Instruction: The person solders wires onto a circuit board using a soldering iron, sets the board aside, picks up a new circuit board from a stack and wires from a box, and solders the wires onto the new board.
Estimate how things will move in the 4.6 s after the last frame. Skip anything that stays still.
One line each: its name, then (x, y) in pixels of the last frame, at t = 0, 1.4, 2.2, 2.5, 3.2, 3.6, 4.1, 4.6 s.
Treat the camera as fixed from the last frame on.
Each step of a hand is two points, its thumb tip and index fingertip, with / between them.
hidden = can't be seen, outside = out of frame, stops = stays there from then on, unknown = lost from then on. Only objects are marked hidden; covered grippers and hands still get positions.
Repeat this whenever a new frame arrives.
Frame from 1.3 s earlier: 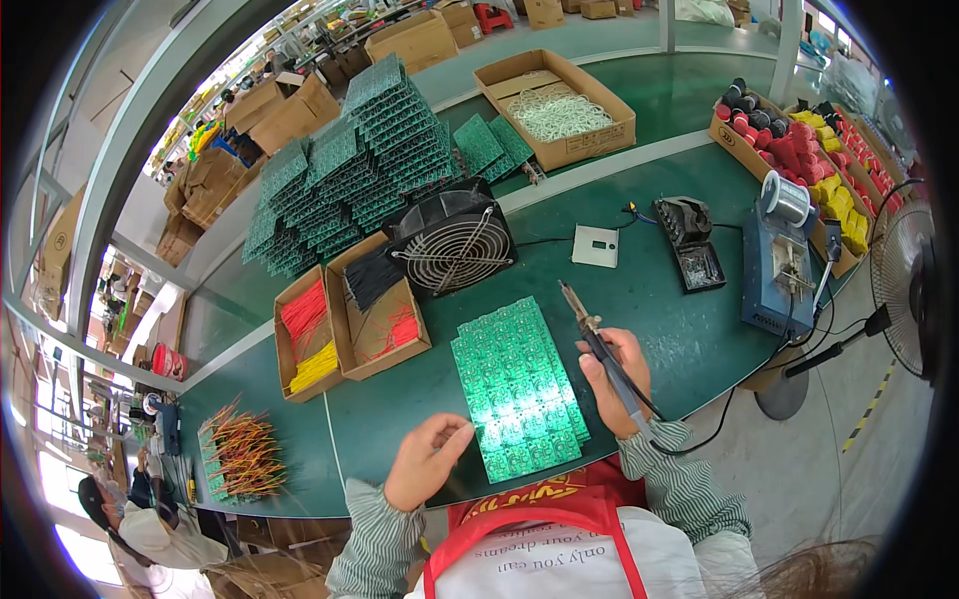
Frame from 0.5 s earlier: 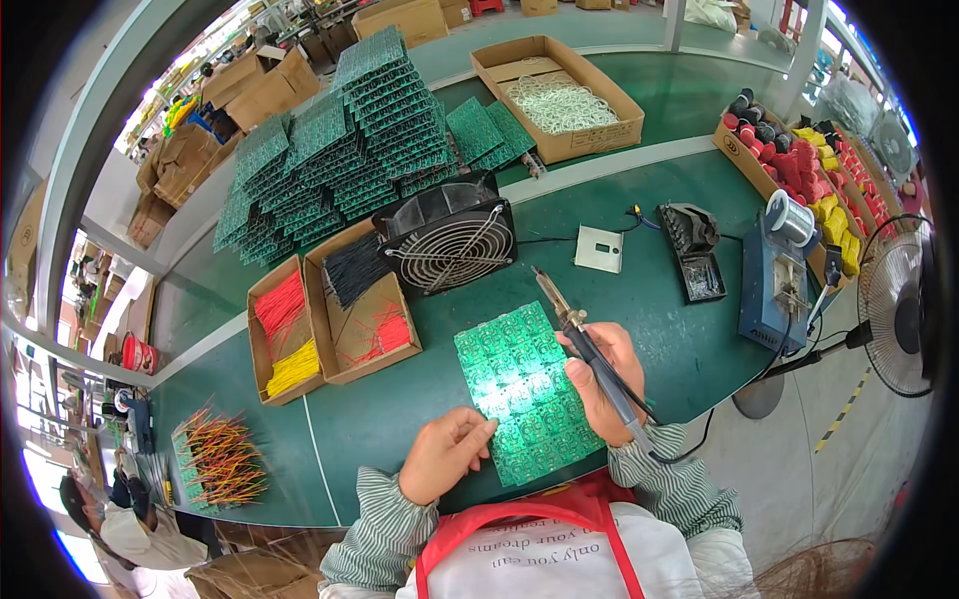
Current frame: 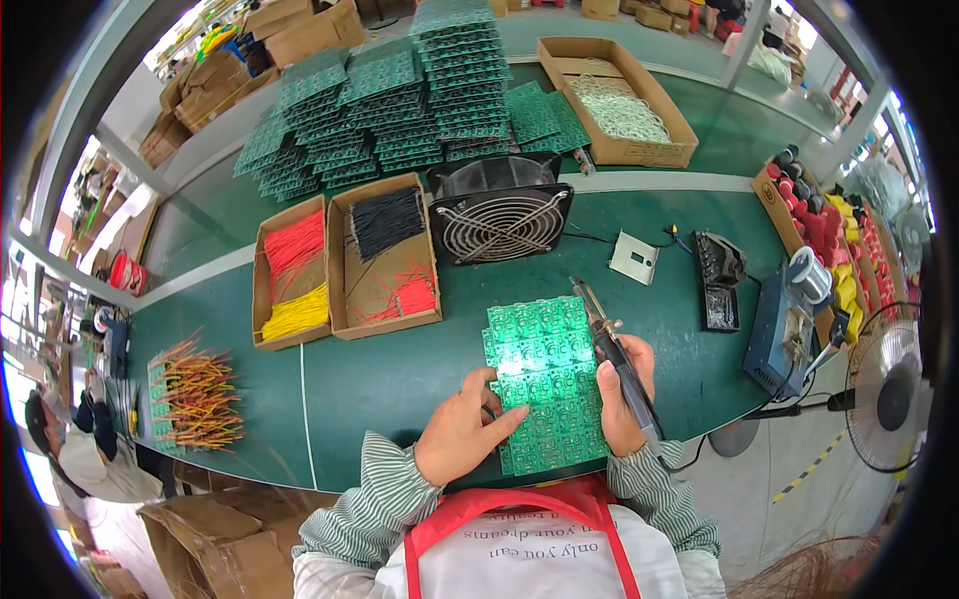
soldering iron: (620, 367) (618, 370) (613, 364) (612, 368) (608, 373) (600, 368) (674, 369) (635, 371)
bunch of red wires: hidden hidden (298, 235) (297, 236) (239, 268) (250, 292) (445, 331) (466, 337)
left hand: (521, 414)/(491, 379) (511, 422)/(483, 365) (308, 254)/(306, 247) (306, 243)/(305, 241) (291, 267)/(279, 256) (290, 285)/(288, 290) (458, 333)/(456, 326) (485, 344)/(473, 339)
right hand: (601, 366)/(616, 338) (600, 372)/(614, 346) (599, 375)/(618, 349) (596, 379)/(618, 352) (590, 375)/(606, 350) (579, 371)/(595, 344) (646, 374)/(658, 353) (599, 373)/(608, 354)

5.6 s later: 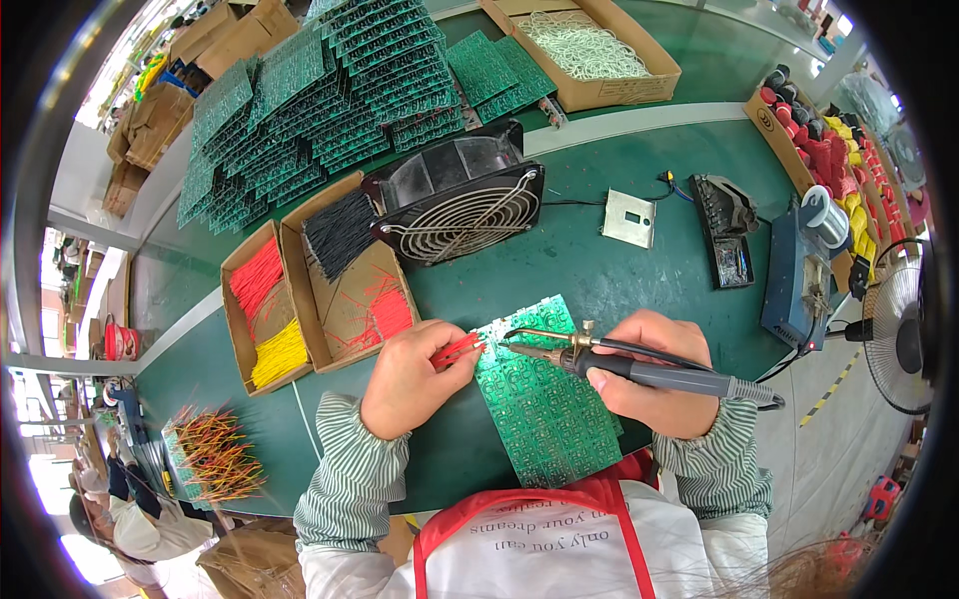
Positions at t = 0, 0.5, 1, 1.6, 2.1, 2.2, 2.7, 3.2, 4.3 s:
soldering iron: (635, 371) (662, 368) (646, 362) (670, 364) (671, 355) (669, 353) (688, 351) (697, 352) (690, 386)
bunch of red wires: (454, 352) (450, 342) (481, 339) (369, 292) (510, 329) (513, 326) (484, 311) (536, 316) (400, 322)
left hand: (472, 356)/(463, 350) (461, 344)/(452, 336) (500, 345)/(487, 339) (398, 305)/(390, 299) (522, 337)/(509, 330) (523, 335)/(510, 331) (474, 309)/(468, 303) (544, 327)/(533, 318) (423, 331)/(418, 321)
right hand: (598, 378)/(608, 358) (623, 375)/(632, 352) (610, 369)/(618, 347) (635, 370)/(643, 348) (640, 361)/(647, 342) (636, 359)/(645, 341) (655, 357)/(663, 339) (663, 356)/(671, 338) (658, 389)/(669, 370)

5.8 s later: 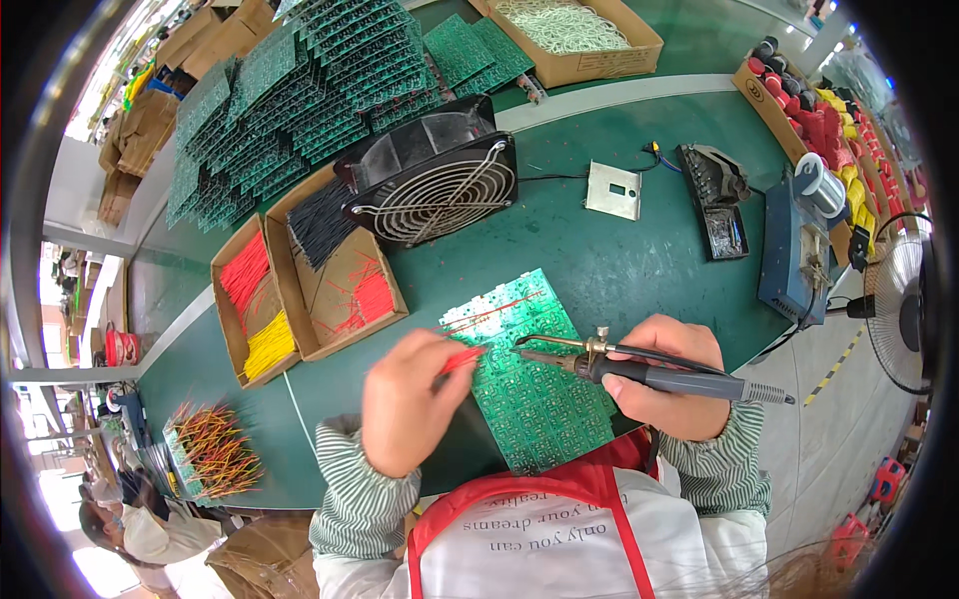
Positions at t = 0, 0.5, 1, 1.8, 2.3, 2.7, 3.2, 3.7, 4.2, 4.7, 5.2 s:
soldering iron: (647, 376) (643, 372) (665, 370) (674, 360) (697, 359) (695, 358) (695, 357) (702, 363) (645, 421) (631, 418) (656, 415)
bunch of red wires: (460, 359) (480, 358) (370, 317) (508, 344) (493, 330) (530, 332) (534, 332) (538, 333) (463, 399) (463, 400) (357, 370)
left hand: (457, 358)/(448, 351) (491, 363)/(482, 358) (393, 318)/(384, 317) (515, 353)/(507, 345) (495, 334)/(485, 326) (538, 341)/(529, 331) unknown
right hand: (613, 382)/(625, 363) (609, 379)/(618, 359) (632, 374)/(645, 355) (641, 369)/(651, 346) (665, 366)/(673, 346) (663, 363)/(670, 344) (663, 361)/(671, 342) (668, 367)/(679, 348) (610, 428)/(628, 409) (597, 426)/(613, 406) (622, 421)/(637, 401)

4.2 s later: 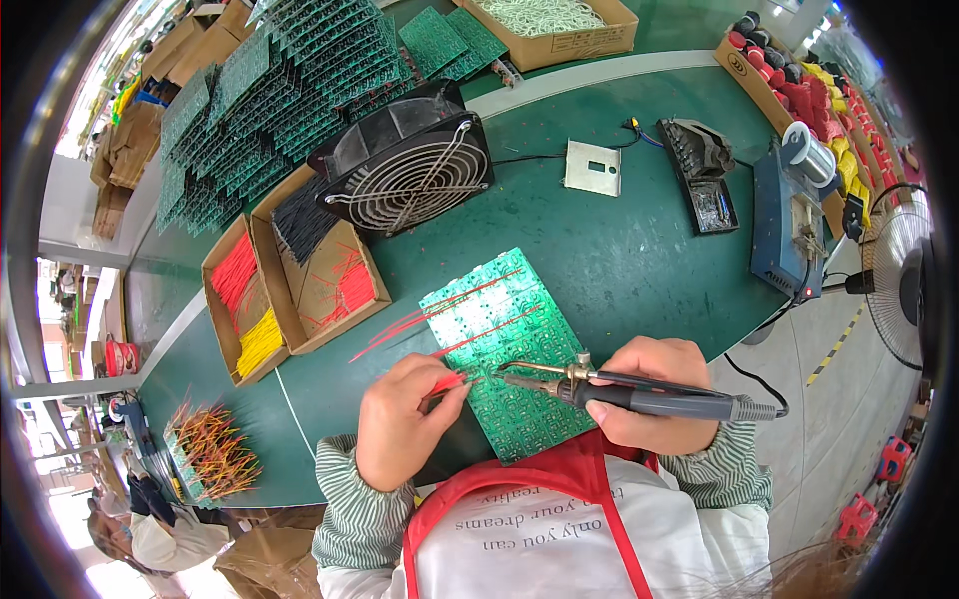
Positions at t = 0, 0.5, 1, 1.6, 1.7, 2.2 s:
soldering iron: (631, 398) (616, 397) (643, 393) (646, 388) (646, 387) (661, 389)
bunch of red wires: (447, 383) (447, 385) (339, 357) (479, 370) (479, 371) (384, 345)
left hand: (459, 390)/(451, 380) (461, 396)/(452, 388) (364, 361)/(357, 354) (488, 379)/(481, 369) (489, 378)/(482, 369) (389, 348)/(385, 342)
right hand: (595, 407)/(612, 386) (581, 405)/(597, 384) (608, 400)/(622, 379) (610, 396)/(623, 374) (611, 397)/(624, 374) (626, 395)/(640, 375)

